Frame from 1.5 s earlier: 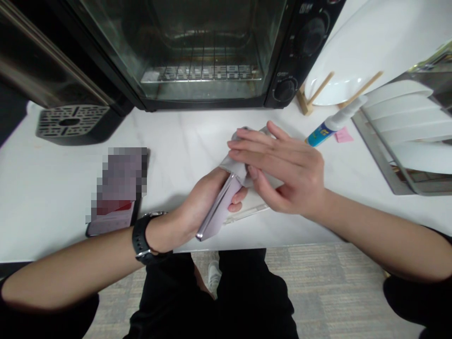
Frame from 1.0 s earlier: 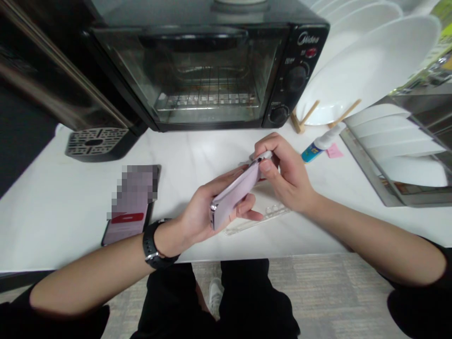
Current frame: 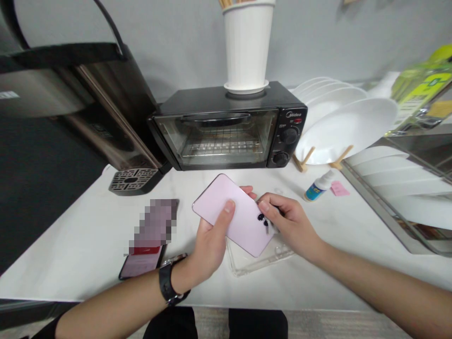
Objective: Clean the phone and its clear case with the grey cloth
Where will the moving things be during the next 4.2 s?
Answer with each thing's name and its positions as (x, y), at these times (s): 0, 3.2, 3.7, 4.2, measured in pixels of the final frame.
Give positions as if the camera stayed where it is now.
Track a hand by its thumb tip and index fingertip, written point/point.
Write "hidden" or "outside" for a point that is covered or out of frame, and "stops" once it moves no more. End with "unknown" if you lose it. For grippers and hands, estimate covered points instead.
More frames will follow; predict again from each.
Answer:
pale pink smartphone: (235, 214) (263, 249) stops
grey cleaning cloth: (272, 215) (273, 237) (270, 251) (271, 243)
left hand: (233, 198)/(242, 190) (302, 296)/(279, 221) unknown
right hand: (257, 200)/(263, 220) (285, 244)/(252, 229) (278, 257)/(245, 247) (282, 253)/(250, 232)

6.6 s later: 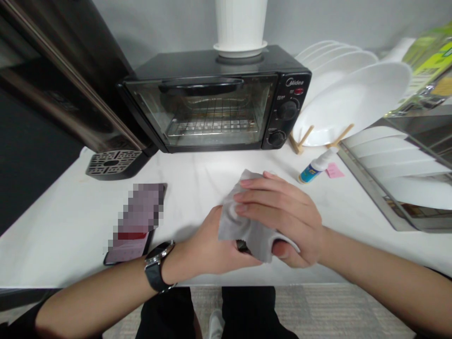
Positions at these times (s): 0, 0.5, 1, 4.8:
pale pink smartphone: (247, 240) (253, 240) hidden (253, 189)
grey cleaning cloth: (249, 218) (248, 215) (249, 218) (237, 206)
left hand: (272, 249)/(257, 237) (268, 242)/(259, 232) (264, 239)/(258, 221) (260, 213)/(251, 181)
right hand: (270, 258)/(235, 216) (277, 262)/(238, 217) (273, 251)/(235, 224) (262, 251)/(227, 223)

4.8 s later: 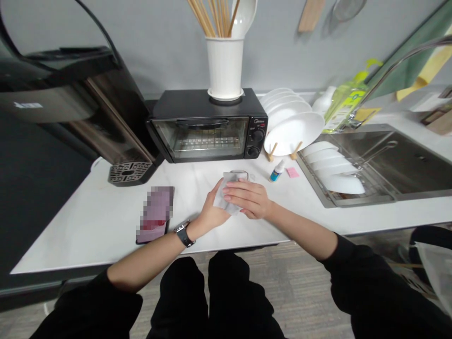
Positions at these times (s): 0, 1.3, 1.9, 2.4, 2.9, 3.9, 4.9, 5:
pale pink smartphone: (237, 186) (233, 193) (232, 199) (229, 204) (226, 204) stops
grey cleaning cloth: (227, 193) (249, 176) (245, 196) (237, 200) (228, 199) (217, 207) (222, 205) (215, 207)
left hand: (242, 201)/(236, 182) (230, 203)/(232, 197) (230, 206)/(230, 201) (226, 208)/(230, 207) (222, 208)/(226, 211) (219, 210)/(222, 208) (219, 210)/(222, 210) (217, 213)/(220, 206)
right hand: (241, 215)/(223, 200) (246, 172)/(239, 177) (244, 190)/(236, 183) (236, 204)/(226, 191) (226, 208)/(214, 196) (220, 214)/(210, 200) (222, 213)/(211, 200) (217, 219)/(205, 206)

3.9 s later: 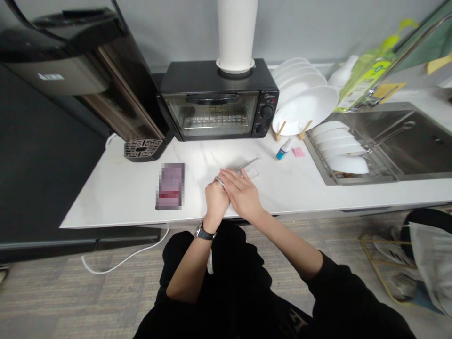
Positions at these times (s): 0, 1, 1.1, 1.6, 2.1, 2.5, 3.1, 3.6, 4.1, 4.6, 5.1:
pale pink smartphone: (227, 181) (229, 182) (231, 181) (238, 175) (229, 181) (234, 179) (231, 180) (233, 179) stops
grey cleaning cloth: (225, 180) (229, 178) (223, 180) (255, 165) (225, 180) (243, 172) (234, 175) (245, 171) (248, 168) (243, 170) (245, 170)
right hand: (227, 186)/(218, 174) (229, 185)/(220, 174) (225, 190)/(214, 179) (253, 166)/(245, 156) (227, 188)/(216, 177) (241, 176)/(231, 168) (234, 180)/(225, 169) (246, 173)/(236, 164) (245, 172)/(238, 161) (244, 175)/(235, 167) (242, 174)/(236, 164)

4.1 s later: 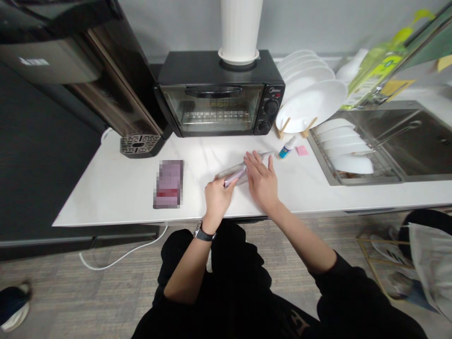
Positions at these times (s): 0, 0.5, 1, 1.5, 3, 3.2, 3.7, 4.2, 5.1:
grey cleaning cloth: (251, 167) (245, 169) (247, 169) (243, 171) (248, 166) (227, 178) (250, 168) (235, 172) (246, 168)
right hand: (248, 171)/(240, 159) (246, 174)/(237, 165) (244, 173)/(238, 162) (245, 174)/(235, 166) (245, 169)/(238, 159) (229, 182)/(218, 173) (250, 166)/(242, 158) (234, 178)/(225, 167) (244, 169)/(237, 159)

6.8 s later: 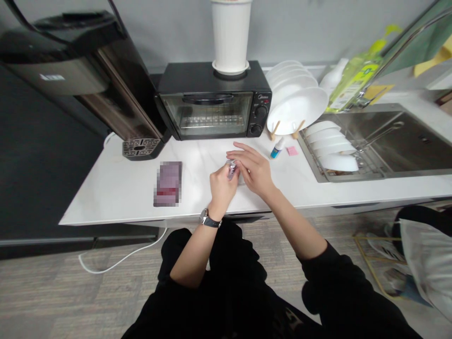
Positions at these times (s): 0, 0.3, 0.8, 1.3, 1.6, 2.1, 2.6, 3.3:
grey cleaning cloth: (235, 167) (229, 168) (239, 160) (224, 169) (236, 161) (241, 160) (228, 168) (232, 164)
left hand: (235, 169)/(235, 175) (231, 171)/(234, 177) (238, 164)/(238, 166) (229, 173)/(233, 178) (239, 165)/(238, 169) (239, 165)/(239, 166) (233, 171)/(232, 181) (236, 166)/(232, 178)
right hand: (235, 162)/(223, 160) (232, 169)/(219, 162) (244, 156)/(232, 149) (230, 170)/(216, 163) (244, 157)/(232, 152) (248, 155)/(236, 147) (233, 168)/(222, 162) (236, 161)/(223, 159)

